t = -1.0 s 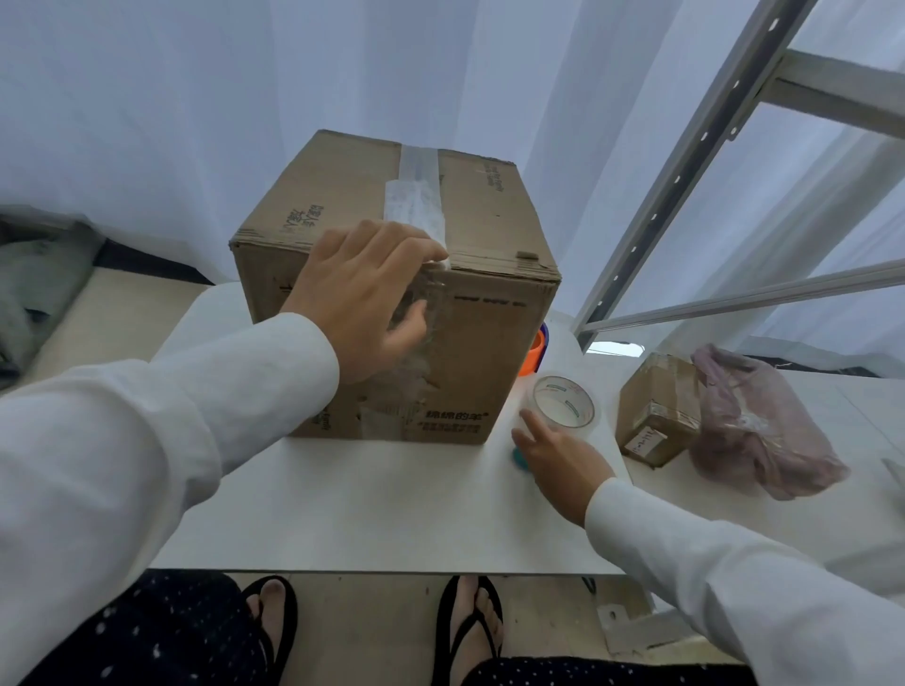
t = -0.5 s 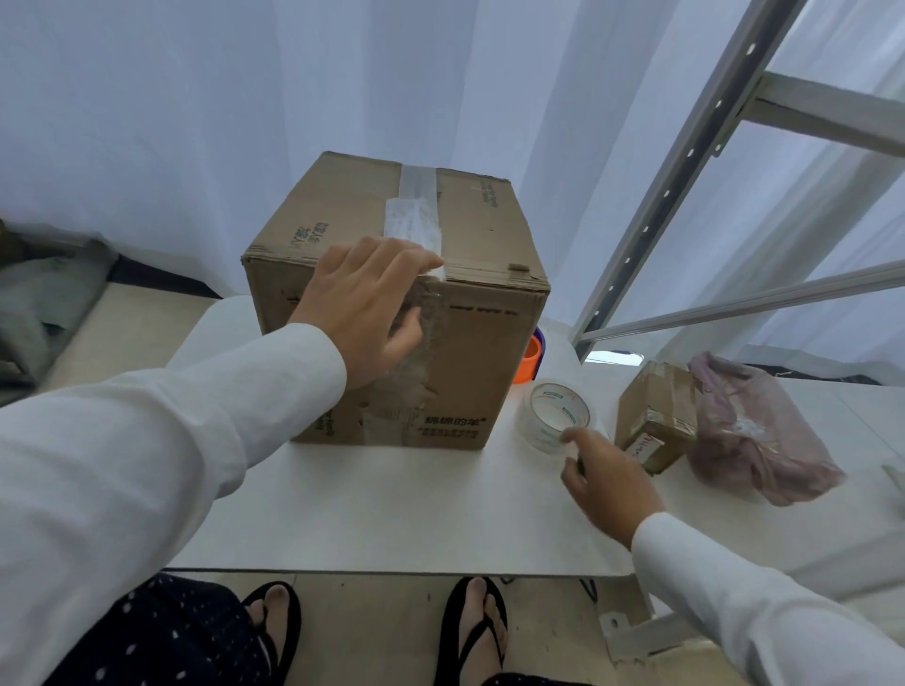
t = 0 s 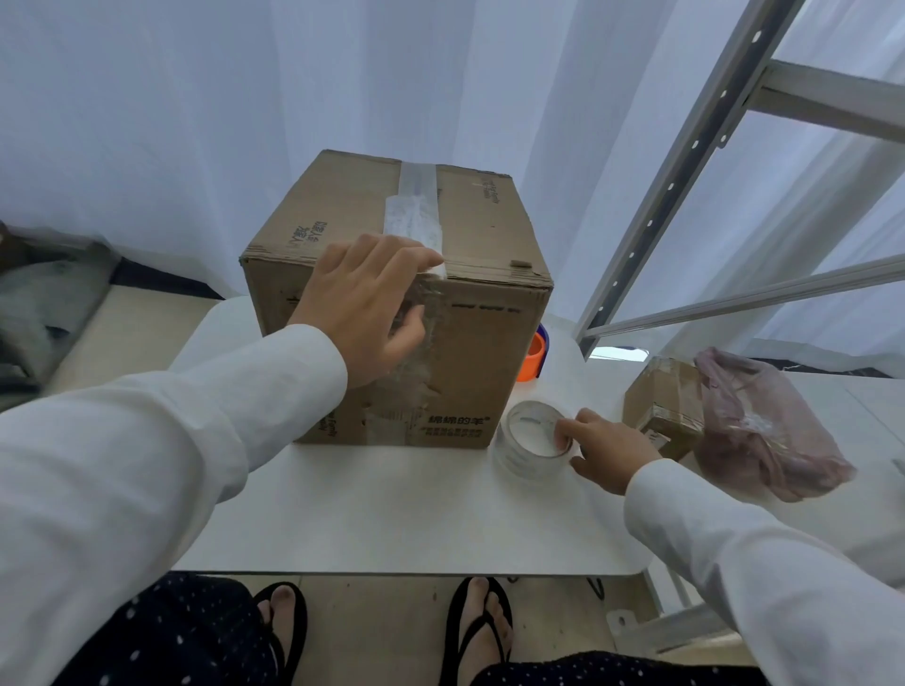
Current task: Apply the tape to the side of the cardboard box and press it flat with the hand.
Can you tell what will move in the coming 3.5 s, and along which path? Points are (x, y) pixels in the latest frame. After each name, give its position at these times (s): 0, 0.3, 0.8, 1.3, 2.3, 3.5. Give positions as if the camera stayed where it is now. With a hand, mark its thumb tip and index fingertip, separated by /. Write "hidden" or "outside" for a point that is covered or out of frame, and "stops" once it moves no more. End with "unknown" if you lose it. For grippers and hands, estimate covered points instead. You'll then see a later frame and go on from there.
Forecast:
clear tape roll: (534, 438) (538, 436) (538, 415) (538, 415) (538, 415) hidden
small teal cutter: (589, 446) (591, 435) (595, 420) (597, 452) (592, 456) hidden
left hand: (414, 310)/(426, 261) (415, 311)/(425, 263) (415, 315)/(425, 267) (416, 312)/(427, 265) (344, 266)/(328, 188) (370, 357)/(351, 223)
right hand: (567, 454)/(557, 438) (573, 446)/(558, 433) (572, 437)/(570, 387) (586, 451)/(599, 434) (596, 310)/(604, 313) (414, 365)/(443, 255)

